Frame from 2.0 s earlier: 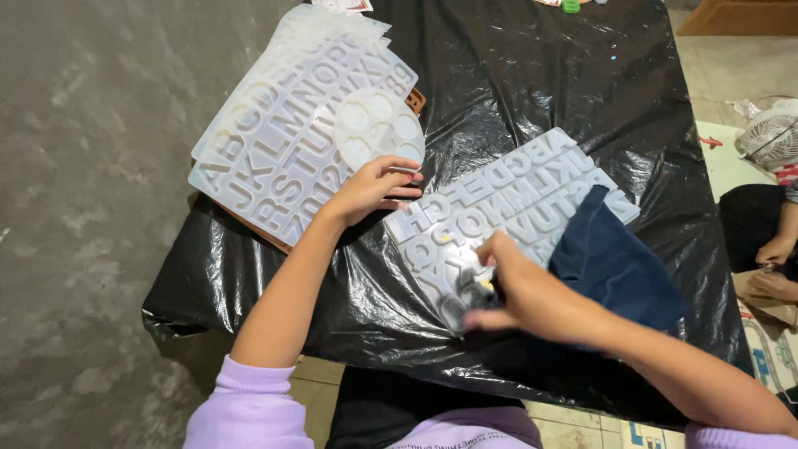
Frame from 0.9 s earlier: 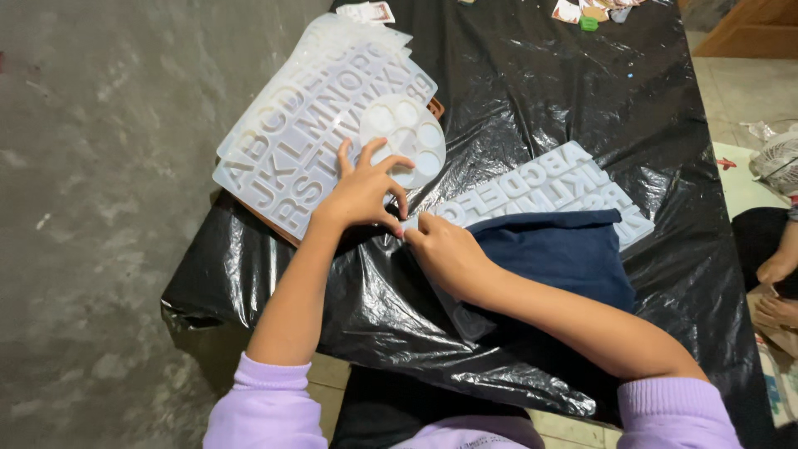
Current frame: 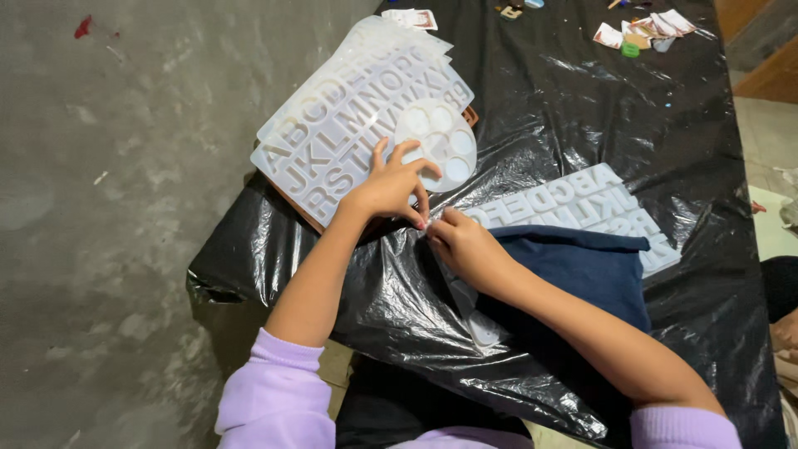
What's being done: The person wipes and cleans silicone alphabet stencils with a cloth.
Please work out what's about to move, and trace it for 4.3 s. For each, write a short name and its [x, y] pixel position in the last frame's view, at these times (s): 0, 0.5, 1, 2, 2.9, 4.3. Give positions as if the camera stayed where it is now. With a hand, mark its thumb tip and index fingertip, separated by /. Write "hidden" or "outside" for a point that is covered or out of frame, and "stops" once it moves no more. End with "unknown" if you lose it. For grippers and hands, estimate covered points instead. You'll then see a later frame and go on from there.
right hand: [434, 240]/[434, 236] [437, 224]/[435, 216] [450, 238]/[449, 235] [462, 235]/[462, 227] [505, 240]/[509, 238] [474, 237]/[477, 232]

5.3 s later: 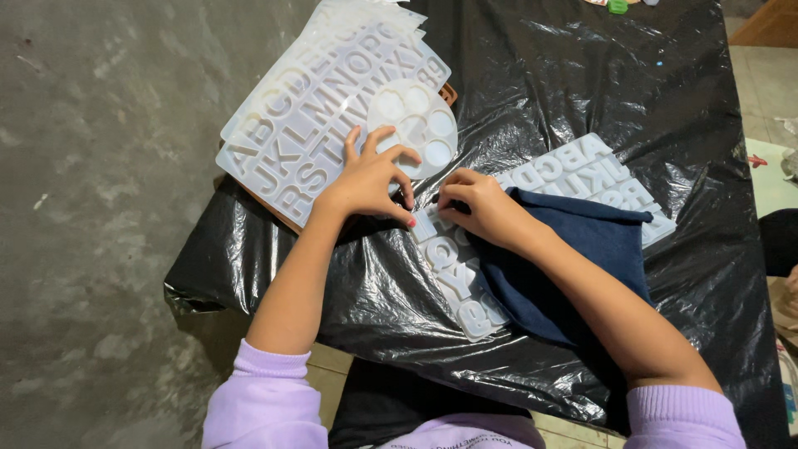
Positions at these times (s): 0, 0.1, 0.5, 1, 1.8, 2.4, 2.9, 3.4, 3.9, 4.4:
right hand: [441, 216]/[445, 208] [444, 210]/[445, 205] [466, 205]/[470, 199] [468, 224]/[472, 217] [454, 219]/[448, 208] [468, 225]/[461, 214] [449, 210]/[446, 198] [474, 220]/[470, 213] [453, 213]/[447, 207] [482, 231]/[479, 223]

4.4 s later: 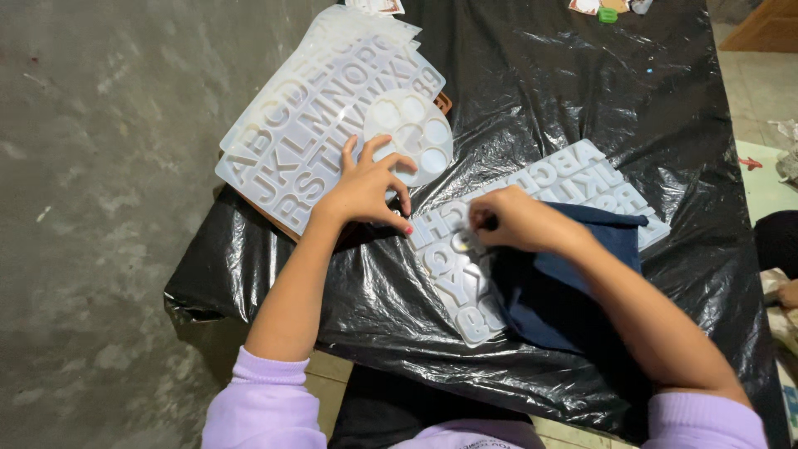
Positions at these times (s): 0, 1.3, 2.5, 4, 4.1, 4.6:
right hand: [477, 236]/[474, 228] [471, 206]/[469, 201] [489, 206]/[485, 200] [476, 212]/[473, 206] [477, 212]/[475, 204] [527, 193]/[526, 182]

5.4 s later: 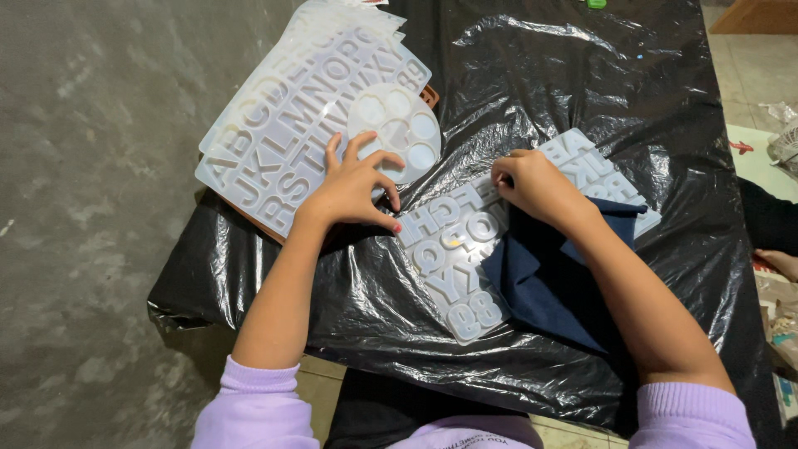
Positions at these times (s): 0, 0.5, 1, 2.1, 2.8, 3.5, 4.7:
left hand: [402, 236]/[395, 212] [402, 235]/[393, 211] [402, 235]/[393, 211] [402, 236]/[394, 211] [402, 235]/[394, 209] [401, 235]/[395, 209] [448, 224]/[444, 198]
right hand: [501, 189]/[499, 185] [488, 196]/[484, 190] [508, 194]/[512, 192] [484, 179]/[485, 177] [484, 192]/[484, 189] [503, 198]/[499, 198] [520, 175]/[520, 172]

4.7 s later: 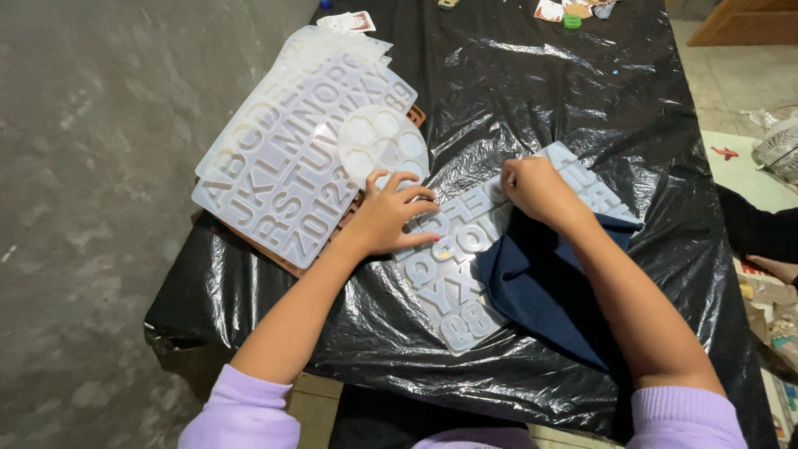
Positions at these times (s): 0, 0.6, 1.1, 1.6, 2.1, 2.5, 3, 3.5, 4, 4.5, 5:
dark blue cloth: [555, 277] [552, 277] [551, 279] [550, 275] [553, 278] [546, 277] [539, 265] [542, 272] [554, 267] [558, 260] [555, 259]
right hand: [507, 187]/[507, 184] [489, 188]/[486, 183] [511, 200]/[508, 198] [504, 181]/[502, 175] [517, 189]/[515, 188] [504, 193]/[503, 187] [481, 174]/[480, 164] [491, 202]/[486, 189] [546, 178]/[546, 181] [516, 151]/[511, 145] [494, 170]/[490, 164]

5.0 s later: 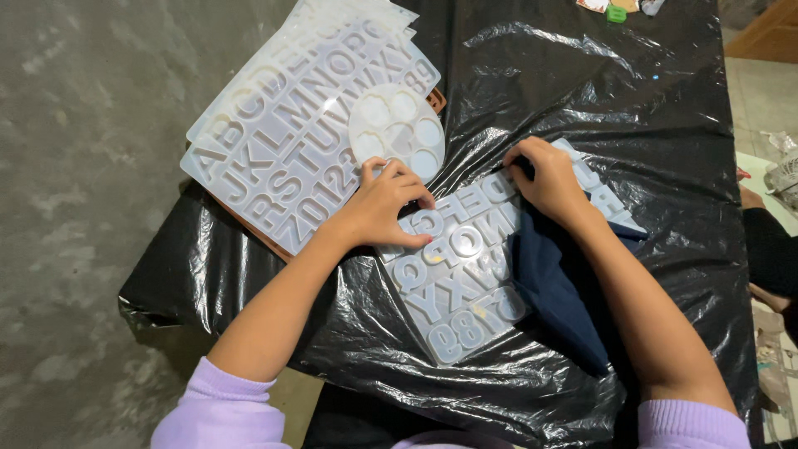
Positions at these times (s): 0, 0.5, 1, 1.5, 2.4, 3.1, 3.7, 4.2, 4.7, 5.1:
right hand: [511, 170]/[509, 164] [520, 170]/[517, 163] [527, 187]/[525, 180] [527, 187]/[525, 177] [534, 183]/[533, 173] [543, 155]/[541, 148] [559, 164]/[556, 157] [532, 162]/[529, 155] [547, 166]/[547, 159] [540, 171]/[536, 163]

